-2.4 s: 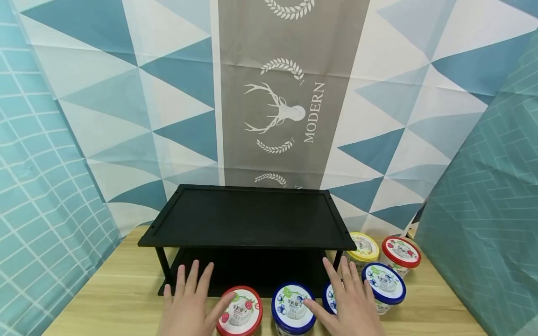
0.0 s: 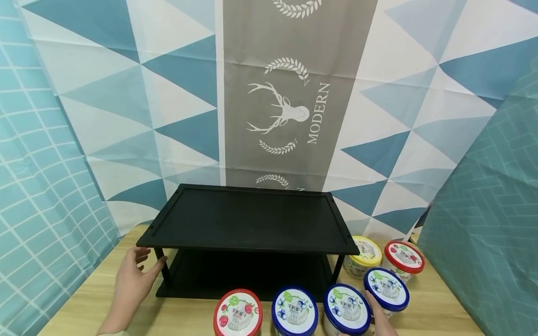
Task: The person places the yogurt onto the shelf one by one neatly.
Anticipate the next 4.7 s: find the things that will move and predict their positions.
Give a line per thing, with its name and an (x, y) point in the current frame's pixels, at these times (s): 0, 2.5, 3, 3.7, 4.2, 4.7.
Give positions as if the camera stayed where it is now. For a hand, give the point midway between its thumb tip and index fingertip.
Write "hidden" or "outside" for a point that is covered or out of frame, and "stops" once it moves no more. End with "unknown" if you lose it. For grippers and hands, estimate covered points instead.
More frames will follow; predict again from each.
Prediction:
blue-lidded yogurt cup: hidden hidden hidden (374, 293) (381, 282) (383, 271)

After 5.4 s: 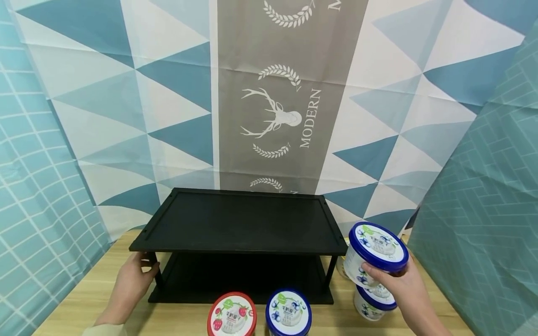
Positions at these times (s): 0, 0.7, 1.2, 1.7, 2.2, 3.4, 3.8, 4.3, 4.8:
blue-lidded yogurt cup: (376, 254) (370, 244) (361, 240) (349, 231) (337, 227) (314, 222) (310, 220) (302, 219) (297, 217)
right hand: (374, 253) (367, 242) (360, 237) (348, 227) (337, 223) (313, 218) (309, 216) (301, 214) (295, 214)

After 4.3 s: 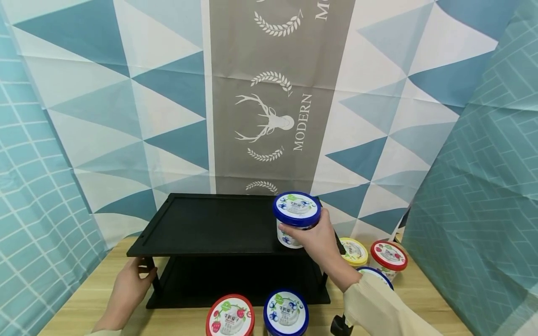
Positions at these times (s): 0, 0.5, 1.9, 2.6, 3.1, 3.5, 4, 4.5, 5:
blue-lidded yogurt cup: (296, 218) (291, 217) (266, 216) (253, 217) (246, 217) (238, 216) (229, 215) (223, 215) (218, 214)
right hand: (295, 214) (289, 214) (263, 212) (249, 213) (241, 214) (235, 211) (224, 210) (219, 210) (214, 210)

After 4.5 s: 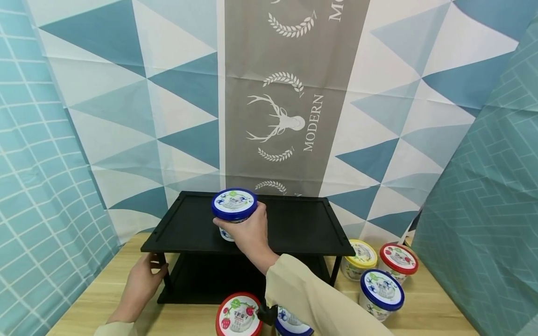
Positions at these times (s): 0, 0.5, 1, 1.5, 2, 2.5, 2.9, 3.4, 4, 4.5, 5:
blue-lidded yogurt cup: (235, 214) (230, 213) (225, 212) (219, 210) (214, 210) (211, 211) (206, 213) (203, 215) stops
right hand: (230, 209) (225, 208) (220, 208) (213, 206) (209, 204) (204, 205) (199, 207) (196, 208) (204, 219) (230, 227) (254, 232)

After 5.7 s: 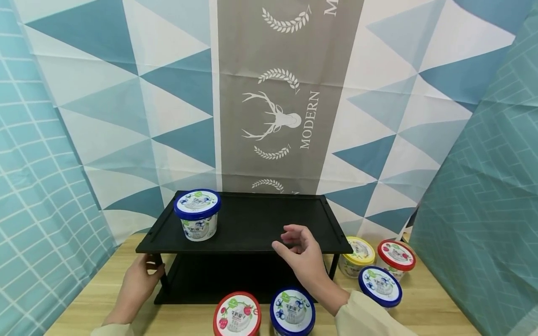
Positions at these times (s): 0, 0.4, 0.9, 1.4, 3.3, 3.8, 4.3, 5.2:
blue-lidded yogurt cup: (293, 314) (293, 314) (293, 314) (293, 314) hidden hidden (307, 304) (333, 291)
right hand: (275, 238) (290, 245) (311, 266) (313, 292) unknown

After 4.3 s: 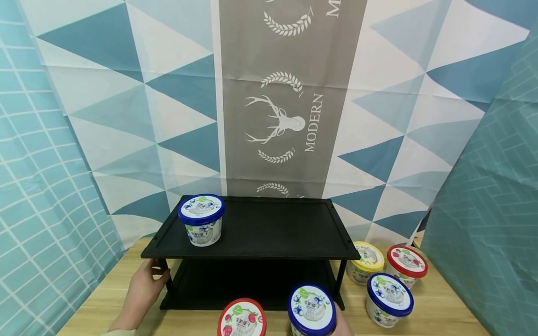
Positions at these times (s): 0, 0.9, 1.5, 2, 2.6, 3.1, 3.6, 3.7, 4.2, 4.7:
blue-lidded yogurt cup: (311, 313) (337, 299) (344, 287) (349, 276) (357, 260) (356, 248) (348, 238) (346, 237) (342, 235) (333, 232)
right hand: (311, 315) (337, 301) (343, 290) (346, 277) (356, 258) (354, 244) (347, 234) (345, 233) (341, 232) (332, 230)

